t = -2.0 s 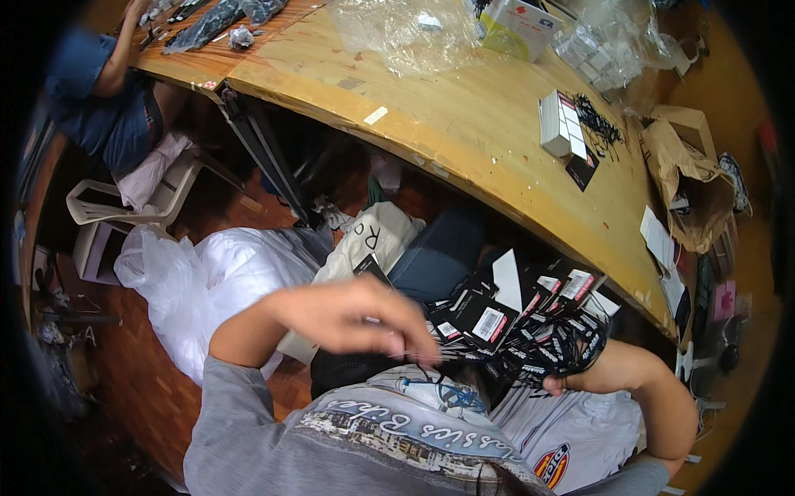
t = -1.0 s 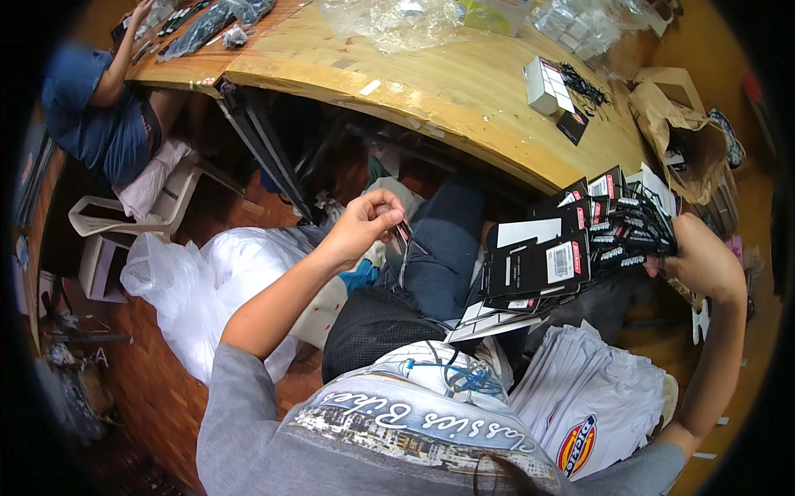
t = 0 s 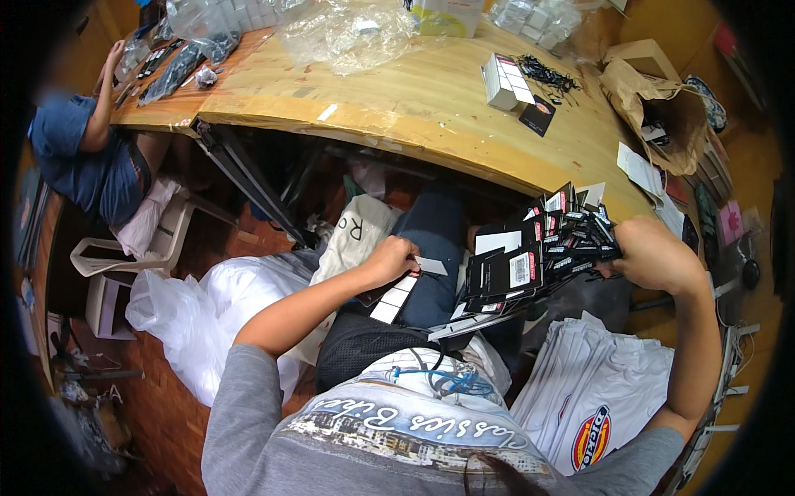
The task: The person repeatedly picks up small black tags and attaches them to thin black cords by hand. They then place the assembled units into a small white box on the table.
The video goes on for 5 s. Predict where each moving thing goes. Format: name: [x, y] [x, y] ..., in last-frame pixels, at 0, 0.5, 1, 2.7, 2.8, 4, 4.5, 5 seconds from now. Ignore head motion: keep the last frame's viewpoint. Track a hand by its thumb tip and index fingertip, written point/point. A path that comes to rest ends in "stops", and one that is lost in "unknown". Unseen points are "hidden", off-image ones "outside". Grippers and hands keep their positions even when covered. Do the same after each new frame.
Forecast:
bunch of black hang tags on cords: [540, 254] [543, 255] hidden [522, 297] [525, 300] [495, 290] [512, 264] [504, 271]
single black and white hang tag with cord: [397, 288] [408, 262] [427, 213] hidden hidden hidden hidden hidden
left hand: [415, 268]/[416, 260] [423, 232]/[427, 223] [416, 174]/[427, 169] [524, 239]/[532, 239] [526, 235]/[532, 232] [496, 207]/[498, 196] [546, 260]/[530, 229] [537, 256]/[539, 238]

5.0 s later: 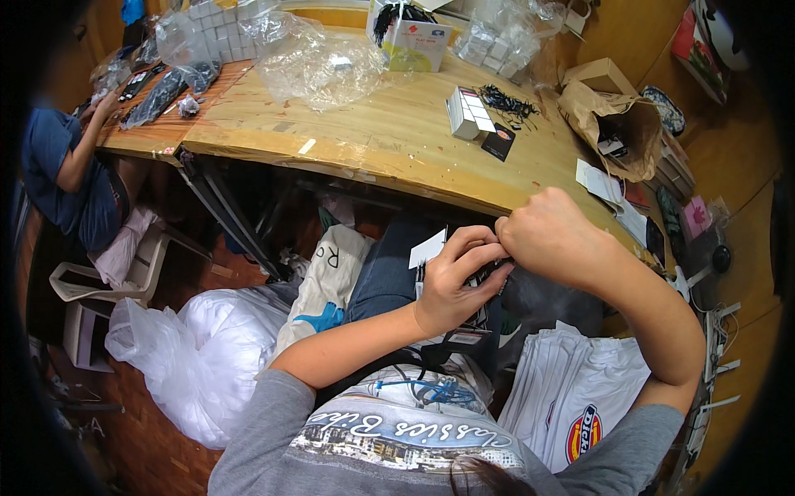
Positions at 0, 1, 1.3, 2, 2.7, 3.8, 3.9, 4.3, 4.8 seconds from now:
bunch of black hang tags on cords: [475, 283] [473, 283] [473, 281] [486, 286] [474, 274] [465, 313] [465, 317] [470, 324] [469, 330]
left hand: [504, 266]/[504, 250] [483, 282]/[477, 266] [518, 293]/[483, 244] [490, 276]/[479, 254] [526, 294]/[494, 232] [518, 304]/[514, 298] [520, 304]/[513, 270] [514, 299]/[515, 303] [503, 327]/[501, 323]
right hand: [518, 248]/[524, 240] [510, 257]/[516, 249] [515, 258]/[521, 246] [526, 240]/[537, 246] [521, 237]/[532, 241] [520, 271]/[531, 259] [521, 268]/[529, 255] [519, 271]/[528, 260] [512, 281]/[522, 265]

